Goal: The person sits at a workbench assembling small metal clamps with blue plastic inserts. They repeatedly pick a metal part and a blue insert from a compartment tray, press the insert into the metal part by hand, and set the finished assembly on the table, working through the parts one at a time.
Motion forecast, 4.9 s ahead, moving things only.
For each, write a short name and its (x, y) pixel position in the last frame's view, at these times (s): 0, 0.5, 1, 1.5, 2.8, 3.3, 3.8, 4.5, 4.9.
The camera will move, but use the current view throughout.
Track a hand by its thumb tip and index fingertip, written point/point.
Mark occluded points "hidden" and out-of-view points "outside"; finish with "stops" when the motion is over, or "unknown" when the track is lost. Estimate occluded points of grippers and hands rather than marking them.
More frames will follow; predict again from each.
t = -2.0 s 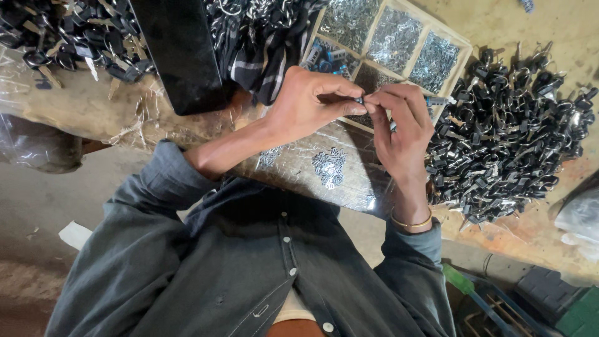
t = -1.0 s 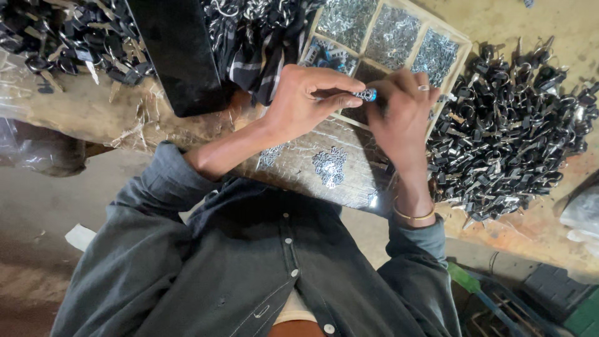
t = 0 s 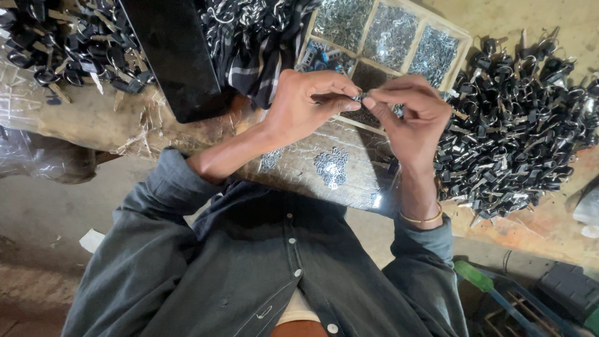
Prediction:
metal lock cylinder with blue cap: (359, 97) (359, 98) (362, 95) (361, 93) (358, 100) (330, 147) (296, 204) (298, 195) (278, 187)
left hand: (353, 103)/(352, 93) (352, 102)/(353, 91) (352, 101)/(350, 90) (352, 99)/(351, 90) (348, 106)/(346, 96) (318, 152)/(315, 144) (289, 210)/(287, 189) (291, 203)/(292, 190) (269, 194)/(269, 186)
right hand: (371, 101)/(378, 90) (370, 101)/(368, 90) (374, 94)/(369, 80) (376, 88)/(381, 85) (393, 162)/(398, 153) (370, 202)/(384, 198) (340, 219)/(352, 210) (308, 204)/(315, 197) (289, 193)/(288, 181)

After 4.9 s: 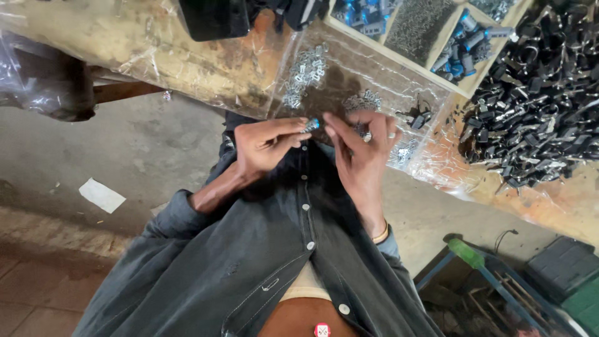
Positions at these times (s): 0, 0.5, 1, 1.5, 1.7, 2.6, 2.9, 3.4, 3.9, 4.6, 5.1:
metal lock cylinder with blue cap: (311, 125) (307, 132) (328, 140) (315, 132) (317, 134) (334, 142) stops
left hand: (300, 133)/(302, 123) (297, 139)/(299, 129) (318, 147)/(320, 136) (303, 140)/(307, 129) (309, 140)/(310, 129) (323, 149)/(325, 137) (323, 151)/(324, 140) (319, 152)/(321, 142) (314, 147)/(318, 140) (320, 147)/(320, 136) (319, 150)/(322, 142)
right hand: (326, 131)/(327, 116) (332, 151)/(334, 145) (338, 149)/(351, 145) (330, 148)/(343, 129) (332, 152)/(340, 133) (341, 151)/(352, 144) (338, 150)/(350, 147) (443, 153)/(467, 136) (377, 159)/(409, 145) (347, 157)/(348, 151) (332, 152)/(336, 144)

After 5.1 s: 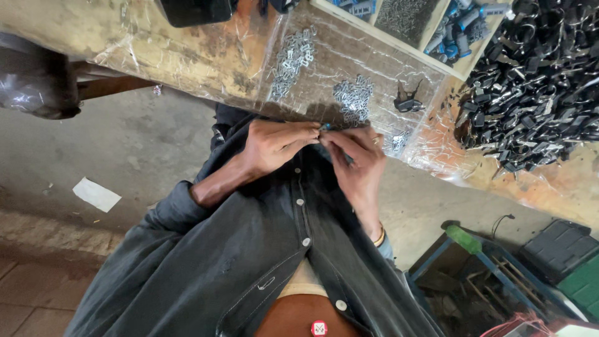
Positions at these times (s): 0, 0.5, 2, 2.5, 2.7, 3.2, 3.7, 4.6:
metal lock cylinder with blue cap: (323, 129) (317, 124) (314, 125) (321, 129) (326, 141) (328, 137) (334, 143) hidden
black-headed keys on a ring: (407, 102) (407, 102) (407, 102) (407, 102) (407, 102) (425, 129) (354, 150) hidden
left hand: (313, 139)/(315, 131) (308, 132)/(308, 120) (307, 134)/(305, 121) (308, 140)/(308, 132) (316, 157)/(325, 147) (324, 140)/(331, 128) (328, 148)/(332, 131) (329, 157)/(321, 136)
right hand: (325, 140)/(330, 132) (334, 143)/(337, 140) (332, 139)/(334, 133) (317, 141)/(333, 123) (318, 158)/(332, 144) (415, 135)/(431, 132) (340, 148)/(350, 134) (489, 78)/(510, 58)

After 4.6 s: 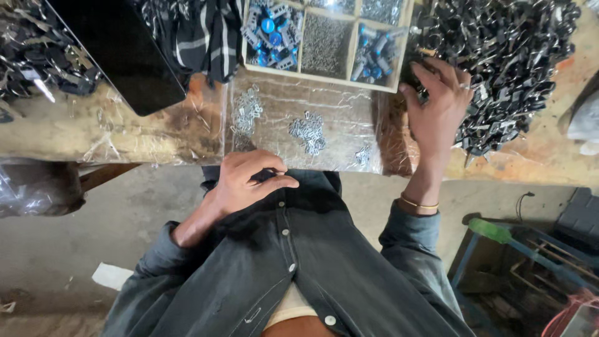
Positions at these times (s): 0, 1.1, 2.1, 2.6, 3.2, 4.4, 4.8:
metal lock cylinder with blue cap: (395, 33) hidden (308, 46) (311, 32) (313, 24) (313, 20) (311, 27)
black-headed keys on a ring: hidden (427, 120) (367, 111) (359, 105) stops
left hand: (293, 184)/(280, 168) (404, 29)/(411, 23) (304, 53)/(303, 32) (305, 40)/(306, 21) (304, 32)/(304, 11) (302, 31)/(302, 11) (308, 34)/(303, 15)
right hand: (413, 82)/(421, 63) (418, 108)/(430, 92) (360, 113)/(369, 105) (313, 59)/(318, 46) (329, 21)/(330, 12) (336, 14)/(336, 4) (320, 27)/(316, 16)

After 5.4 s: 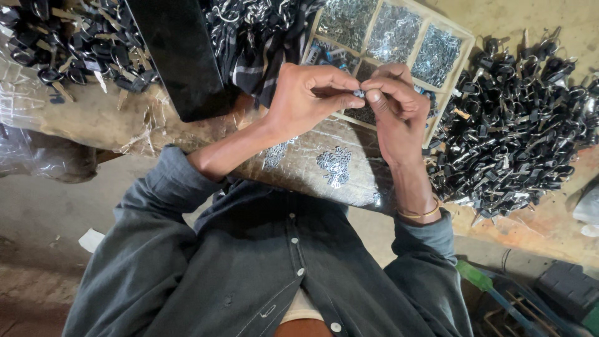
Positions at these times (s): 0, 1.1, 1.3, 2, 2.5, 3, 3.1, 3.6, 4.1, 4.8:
right hand: (365, 96)/(366, 87) (380, 82)/(385, 84) (373, 87)/(370, 86) (365, 86)/(363, 80) (374, 93)/(374, 86) (375, 87)/(377, 79) (375, 88)/(376, 80) (376, 94)/(366, 78) (385, 94)/(387, 81) (376, 96)/(378, 85)

